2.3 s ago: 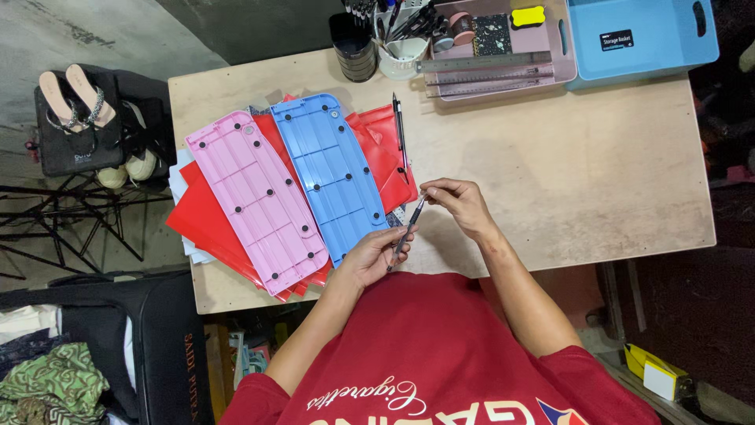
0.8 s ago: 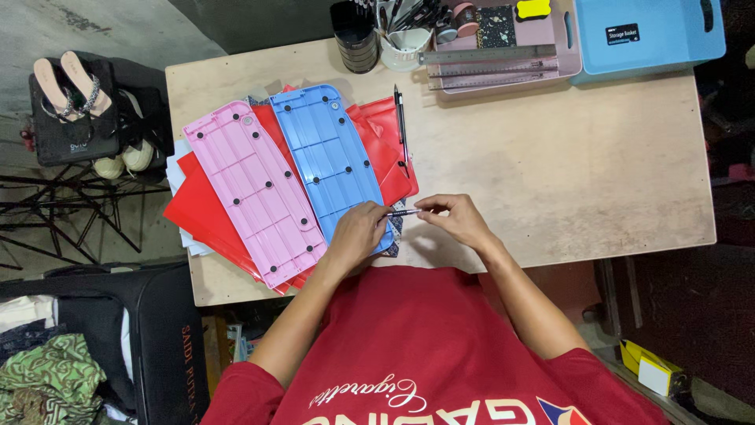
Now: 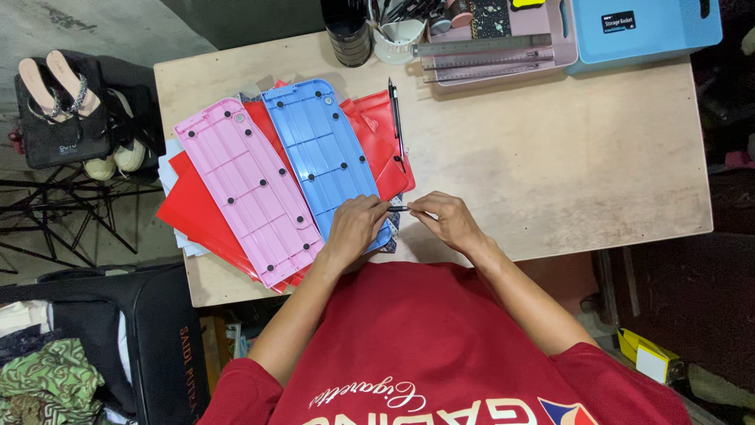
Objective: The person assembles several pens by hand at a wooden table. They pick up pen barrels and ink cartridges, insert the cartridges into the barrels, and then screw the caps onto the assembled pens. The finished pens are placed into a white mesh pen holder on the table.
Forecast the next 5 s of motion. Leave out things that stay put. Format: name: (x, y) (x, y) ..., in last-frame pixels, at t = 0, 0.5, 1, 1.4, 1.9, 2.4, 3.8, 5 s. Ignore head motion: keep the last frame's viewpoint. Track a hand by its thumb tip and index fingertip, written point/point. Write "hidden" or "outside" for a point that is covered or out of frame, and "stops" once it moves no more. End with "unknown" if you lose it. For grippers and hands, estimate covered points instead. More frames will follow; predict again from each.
black ballpoint pen: (383, 210) (384, 217) (380, 221) (377, 216) (367, 213) (365, 211) (375, 213) (391, 219)
small black pen cap: (398, 158) (398, 158) (398, 158) (398, 158) (398, 159) (396, 158) (417, 180) (413, 193)
left hand: (389, 215)/(387, 207) (390, 221)/(389, 212) (386, 225)/(383, 217) (381, 222)/(378, 214) (372, 216)/(369, 207) (369, 214)/(366, 206) (381, 217)/(379, 208) (385, 224)/(393, 221)
right hand: (414, 214)/(410, 207) (415, 218)/(412, 209) (416, 218)/(414, 195) (421, 199)/(419, 184) (405, 168)/(404, 161) (399, 163)/(399, 158) (416, 186)/(415, 179) (414, 205)/(412, 193)

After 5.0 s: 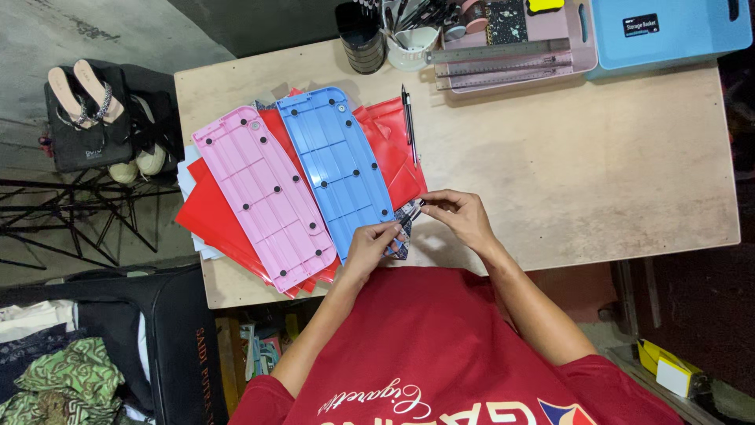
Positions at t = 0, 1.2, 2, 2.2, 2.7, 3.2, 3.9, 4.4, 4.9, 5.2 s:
black ballpoint pen: (402, 224) (412, 224) (429, 206) (429, 207) (430, 207) (418, 197) (426, 201) (427, 197) (424, 181) (425, 165)
small black pen cap: (423, 198) (427, 193) (438, 177) (438, 178) (440, 179) (444, 186) (444, 175) (442, 167) (440, 149) (441, 131)
left hand: (396, 228)/(404, 226) (411, 232)/(416, 225) (421, 233)/(426, 227) (422, 235)/(429, 229) (420, 236)/(427, 229) (389, 211)/(396, 211) (404, 219)/(417, 225) (413, 223)/(421, 212) (412, 206)/(420, 194) (412, 191)/(420, 181)
right hand: (425, 210)/(423, 198) (428, 201)/(426, 188) (432, 188)/(436, 167) (432, 189)/(436, 169) (433, 187)/(439, 173) (456, 181)/(452, 176) (444, 187)/(451, 165) (443, 179)/(445, 156) (440, 159)/(440, 143) (441, 142)/(442, 125)

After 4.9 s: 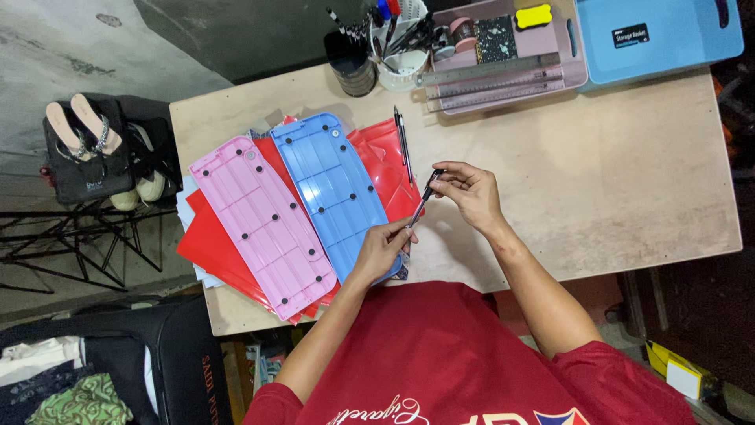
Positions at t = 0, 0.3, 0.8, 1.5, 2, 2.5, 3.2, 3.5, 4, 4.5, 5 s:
black ballpoint pen: (421, 204) (422, 188) (413, 158) (397, 23) (399, 35) stops
small black pen cap: (435, 177) (436, 160) (420, 130) (415, 0) (410, 19) hidden hidden hidden hidden hidden hidden
left hand: (410, 231)/(417, 217) (410, 215)/(417, 204) (402, 183)/(408, 173) (377, 179)/(374, 164) (376, 181)/(373, 166) (376, 180)/(374, 167) (376, 180)/(373, 166) (374, 183)/(372, 169) (373, 202)/(371, 188) (385, 214)/(384, 202) (399, 211)/(396, 198)
right hand: (435, 185)/(435, 168) (436, 168)/(436, 150) (426, 127)/(425, 112) (421, 8)/outside (405, 28)/(409, 13) (404, 48)/(403, 26) (404, 56)/(406, 37) (407, 75)/(409, 55) (427, 142)/(428, 126) (434, 170)/(435, 157) (424, 164)/(418, 149)

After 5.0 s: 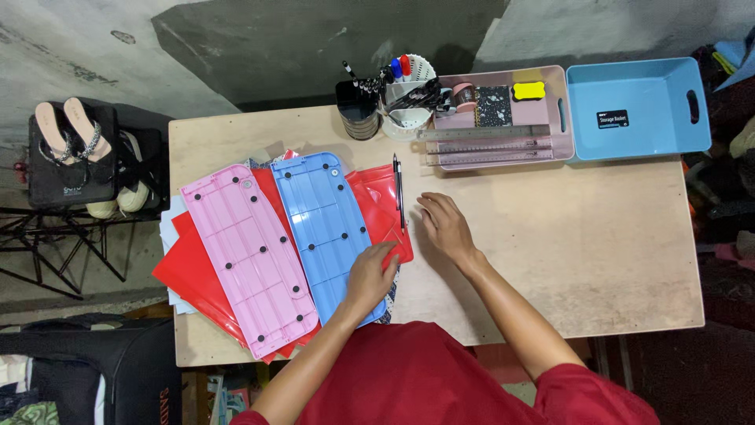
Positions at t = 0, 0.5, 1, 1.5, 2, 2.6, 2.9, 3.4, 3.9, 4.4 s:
black pencil with white end: (401, 195) (401, 195) (401, 195) (403, 189) (406, 189) (408, 205) (406, 217) (403, 239) (419, 250) (421, 256)
left hand: (396, 257)/(394, 244) (407, 228)/(402, 228) (408, 217)/(399, 217) (407, 216)/(398, 217) (407, 216)/(400, 217) (409, 232)/(401, 236) (394, 240)/(388, 240) (382, 243)/(377, 237) (405, 261)/(405, 239) (414, 268)/(426, 251)
right hand: (424, 214)/(420, 200) (413, 194)/(407, 184) (411, 182)/(409, 173) (412, 180)/(415, 172) (410, 181)/(414, 174) (411, 185)/(413, 170) (418, 195)/(420, 181) (442, 239)/(437, 235) (456, 255)/(450, 250) (457, 258)/(451, 254)

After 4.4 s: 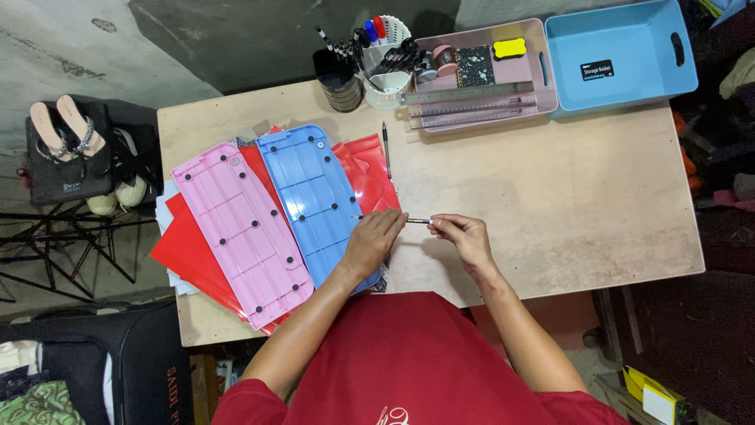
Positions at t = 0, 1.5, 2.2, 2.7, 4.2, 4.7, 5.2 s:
black pencil with white end: (400, 220) (406, 225) (416, 200) (388, 202) (403, 210) (412, 213) (419, 213)
left hand: (394, 232)/(404, 213) (388, 244)/(397, 222) (381, 212)/(354, 182) (391, 213)/(387, 201) (370, 208)/(371, 209) (377, 212)/(377, 214) (378, 212)/(381, 204)
right hand: (439, 221)/(433, 218) (438, 227)/(430, 215) (449, 217)/(448, 206) (418, 231)/(416, 218) (448, 213)/(447, 203) (442, 218)/(440, 210) (447, 216)/(444, 209)

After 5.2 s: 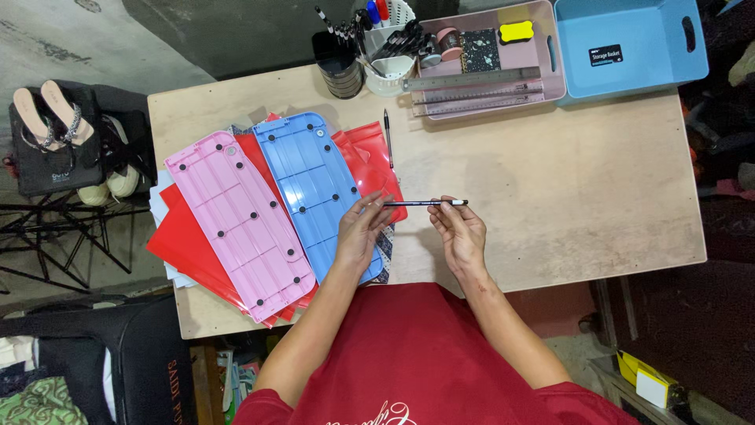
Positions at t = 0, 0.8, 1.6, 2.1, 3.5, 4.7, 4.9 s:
black pencil with white end: (419, 203) (415, 204) (393, 198) (367, 176) outside (334, 31) (336, 31)
left hand: (376, 202)/(379, 193) (395, 217)/(394, 203) (383, 214)/(382, 202) (365, 192)/(364, 181) (338, 145)/(323, 125) (339, 159)/(326, 140) (340, 160)/(327, 142)
right hand: (447, 205)/(444, 199) (441, 204)/(439, 196) (403, 191)/(405, 174) (374, 170)/(374, 157) (366, 2)/outside (343, 32)/(339, 18) (348, 37)/(346, 22)

